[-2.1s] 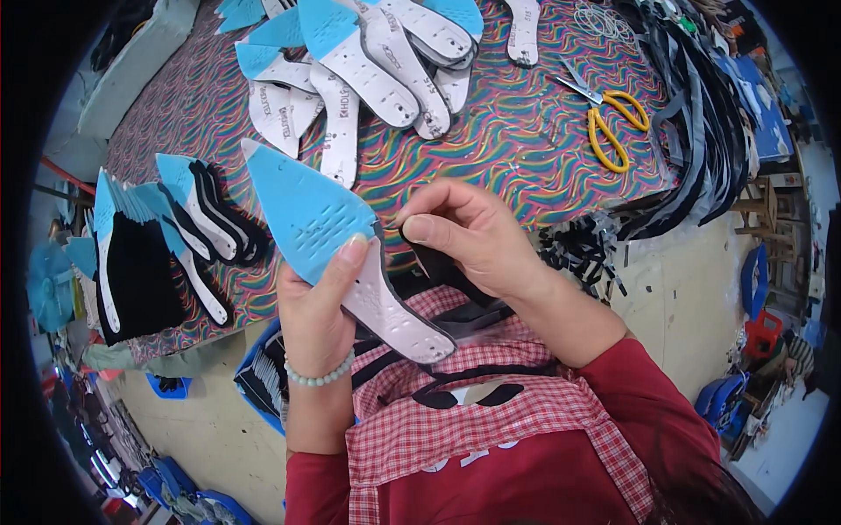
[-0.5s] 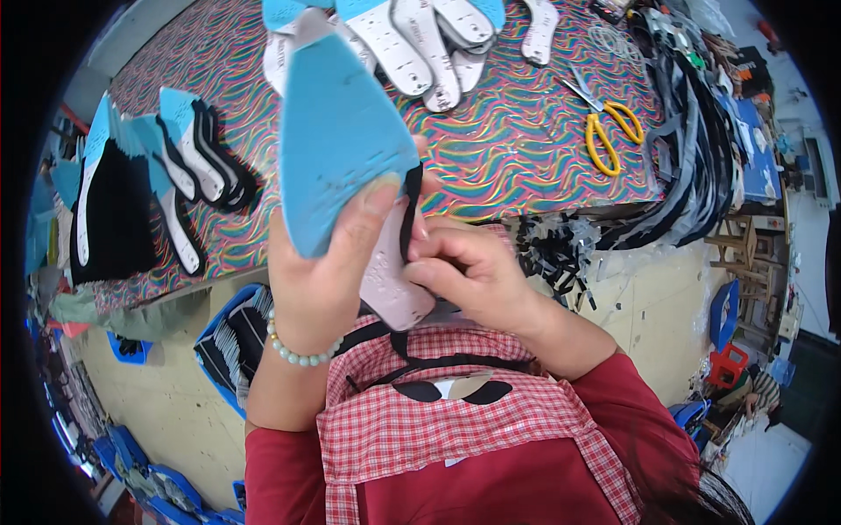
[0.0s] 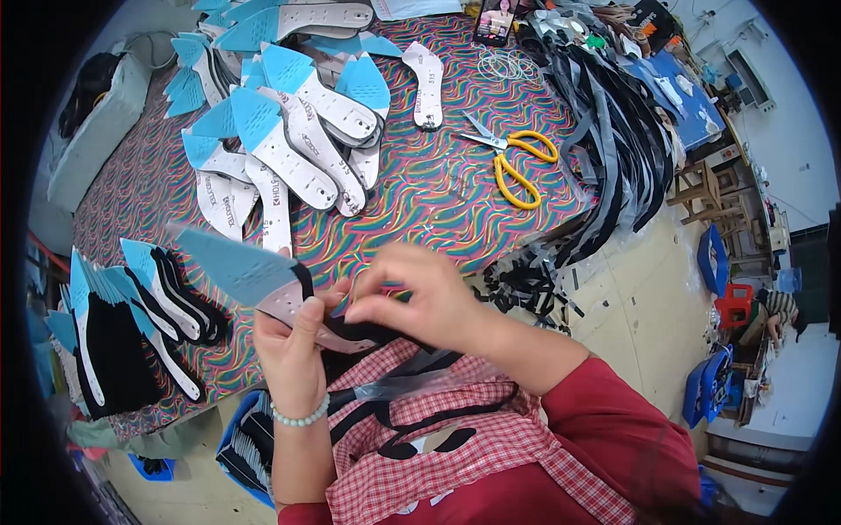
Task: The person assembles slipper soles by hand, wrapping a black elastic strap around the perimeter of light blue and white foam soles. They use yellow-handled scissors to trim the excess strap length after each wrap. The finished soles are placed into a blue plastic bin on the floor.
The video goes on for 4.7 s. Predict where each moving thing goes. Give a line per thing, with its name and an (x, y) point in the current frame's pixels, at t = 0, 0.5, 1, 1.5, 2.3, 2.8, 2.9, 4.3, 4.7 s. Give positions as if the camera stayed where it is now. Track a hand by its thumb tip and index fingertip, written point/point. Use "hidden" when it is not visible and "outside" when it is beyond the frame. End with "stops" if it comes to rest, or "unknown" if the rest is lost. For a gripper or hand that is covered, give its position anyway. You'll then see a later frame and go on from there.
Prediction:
blue and white pointed sole: (276, 291) (284, 310) (232, 321) (235, 337) (330, 360) (306, 348) (303, 355) (236, 332) (269, 273)
yellow-handled scissors: (510, 154) (510, 154) (510, 154) (510, 154) (510, 154) (510, 154) (510, 154) (510, 154) (520, 180)
black elastic strap: (344, 328) (346, 338) (333, 315) (334, 334) (368, 305) (360, 328) (325, 340) (317, 312) (288, 246)
left hand: (327, 299)/(302, 262) (307, 327)/(337, 305) (251, 308)/(278, 305) (215, 321)/(233, 311) (345, 378)/(345, 349) (301, 325)/(307, 295) (282, 328)/(300, 306) (223, 273)/(238, 254) (260, 231)/(264, 217)
right hand: (354, 308)/(362, 282) (342, 324)/(330, 291) (344, 329)/(313, 277) (364, 352)/(356, 319) (396, 297)/(367, 251) (335, 334)/(335, 320) (346, 346)/(346, 332) (468, 189)/(483, 149) (524, 200)/(531, 164)

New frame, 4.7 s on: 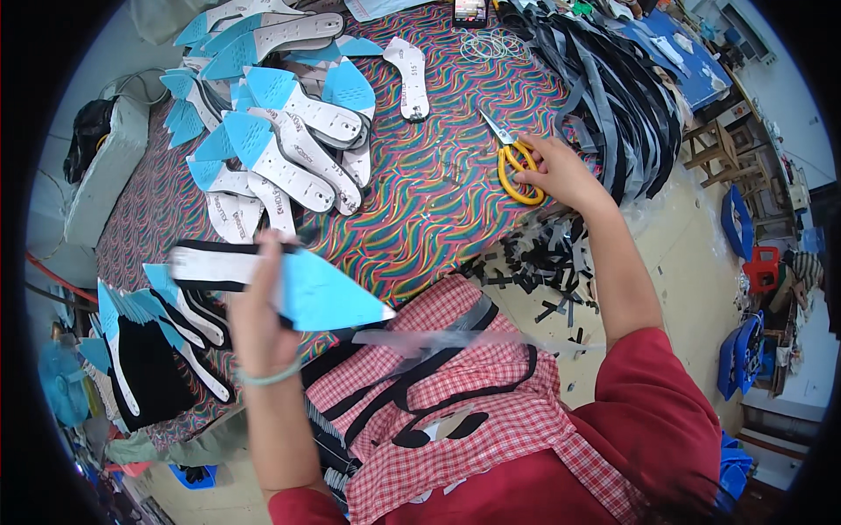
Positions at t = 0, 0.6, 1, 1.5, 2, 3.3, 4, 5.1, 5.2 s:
blue and white pointed sole: (276, 282) (320, 321) (327, 307) (325, 310) (356, 327) (167, 307) stops
blue and white pointed sole: (273, 163) (273, 163) (273, 163) (273, 163) (273, 163) (273, 163) (273, 163) (249, 157) (248, 171)
white pointed sole with printed lettering: (313, 155) (313, 155) (313, 155) (313, 155) (313, 155) (313, 155) (313, 155) (313, 155) (277, 140)
yellow-handled scissors: (514, 157) (419, 326) (425, 299) (495, 152) stops
black elastic strap: (286, 256) (328, 286) (334, 270) (354, 253) (354, 253) (376, 278) (371, 277) (325, 229) (337, 232)
left hand: (258, 247)/(262, 233) (291, 289)/(309, 268) (301, 267)/(322, 252) (351, 295)/(355, 287) (335, 342)/(331, 304) (379, 276)/(380, 260) (298, 200)/(271, 188) (225, 130)/(226, 116) (223, 148)/(215, 132)
right hand: (520, 177)/(524, 140) (414, 370)/(388, 298) (420, 336)/(393, 273) (390, 308)/(388, 298) (356, 339)/(352, 327) (407, 258)/(404, 246) (366, 201)/(351, 185) (285, 124)/(279, 118) (291, 122)/(288, 118)

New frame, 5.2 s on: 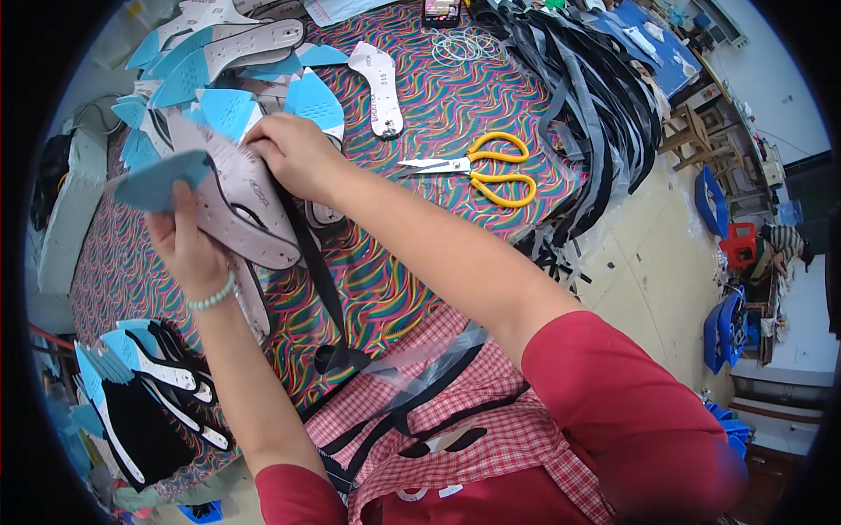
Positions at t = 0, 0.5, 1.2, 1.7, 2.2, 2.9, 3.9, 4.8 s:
blue and white pointed sole: (210, 210) (200, 194) (217, 320) (236, 406) (305, 405) (302, 427) (292, 348) (166, 411)
white pointed sole with printed lettering: (239, 171) (223, 144) (251, 228) stops
black elastic strap: (315, 269) (307, 261) (323, 316) (345, 401) (366, 402) (352, 419) (365, 385) (345, 378)
left hand: (180, 189)/(170, 171) (170, 180)/(171, 159) (231, 289)/(225, 267) (234, 398)/(217, 362) (294, 386)/(293, 364) (304, 403)/(283, 359) (314, 353)/(300, 323) (147, 393)/(163, 382)
right hand: (253, 149)/(249, 145) (235, 143)/(223, 142) (236, 241)/(224, 243) (279, 368)/(266, 360) (333, 371)/(325, 355) (337, 395)/(329, 383) (351, 381)/(354, 364) (584, 290)/(576, 299)

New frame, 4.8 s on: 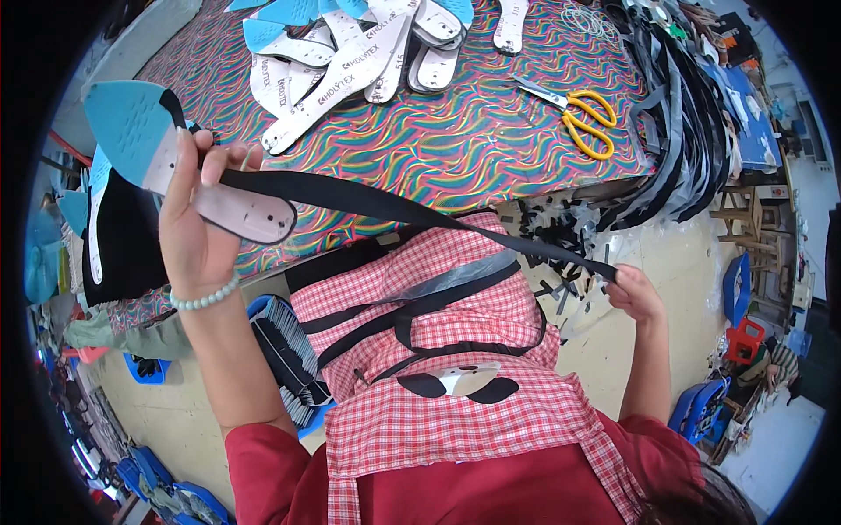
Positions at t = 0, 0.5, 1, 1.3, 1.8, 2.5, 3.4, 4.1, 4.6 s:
blue and white pointed sole: (177, 171) (264, 151) (245, 228) (299, 198) (375, 246) (337, 252) (297, 255) (296, 237) (335, 223)
yellow-handled scissors: (576, 113) (576, 113) (576, 113) (576, 113) (576, 113) (576, 113) (576, 113) (572, 121) (473, 286)
black elastic strap: (394, 210) (389, 227) (336, 230) (390, 181) (423, 197) (366, 227) (381, 224) (374, 134) (389, 134)
left hand: (168, 149)/(193, 141) (302, 145)/(331, 166) (211, 198)/(239, 205) (336, 216)/(348, 206) (389, 258)/(395, 223) (284, 194)/(342, 182) (376, 220)/(372, 187) (309, 177)/(327, 173) (336, 170)/(365, 162)
right hand: (618, 273)/(607, 280) (560, 224)/(553, 190) (365, 266)/(359, 214) (396, 210)/(397, 175) (427, 197)/(412, 143) (392, 242)/(395, 226) (399, 230)/(399, 215) (580, 137)/(588, 103) (457, 320)/(451, 226)

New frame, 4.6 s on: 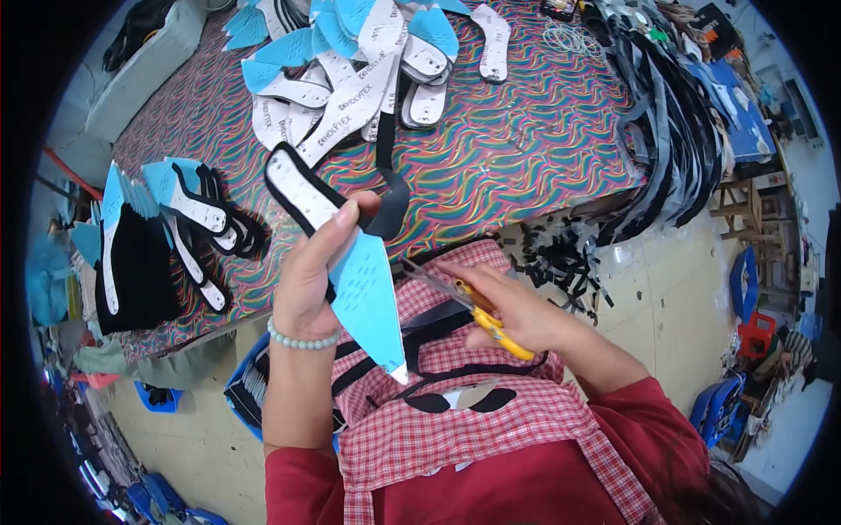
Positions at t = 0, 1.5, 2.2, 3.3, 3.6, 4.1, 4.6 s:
blue and white pointed sole: (342, 256) (398, 244) (386, 260) (196, 219) stops
yellow-handled scissors: (476, 310) (552, 138) stops
black elastic strap: (388, 171) (401, 182) (401, 182) (615, 292) (617, 298) (621, 311) (624, 326)
black elastic strap: (410, 337) (410, 337) (410, 337) (410, 337) (309, 425) (235, 422) (239, 452)
left hand: (341, 210)/(367, 201) (400, 272)/(395, 228) (315, 167)/(329, 208) (319, 378)/(330, 388) (270, 396)/(269, 384) (216, 411)/(213, 367) (239, 387)/(248, 339)
right hand: (462, 342)/(451, 255) (404, 242)/(407, 239) (399, 238)/(399, 245) (623, 273)/(625, 261) (394, 337)/(388, 327) (266, 418)/(251, 403) (278, 383)/(280, 368)

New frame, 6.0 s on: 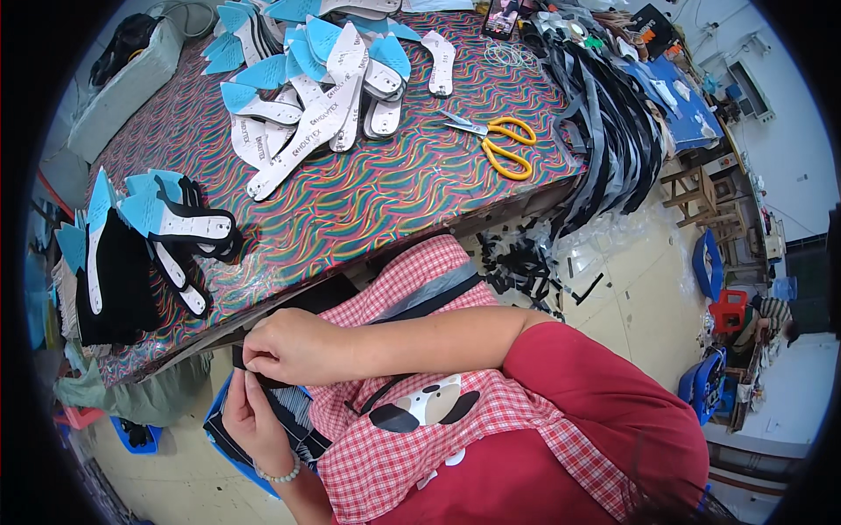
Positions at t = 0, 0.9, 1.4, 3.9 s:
black elastic strap: (244, 358) (237, 347) (240, 339) (186, 394)
right hand: (258, 368)/(259, 359) (253, 357)/(258, 350) (263, 355)/(264, 343) (592, 326)/(594, 322)

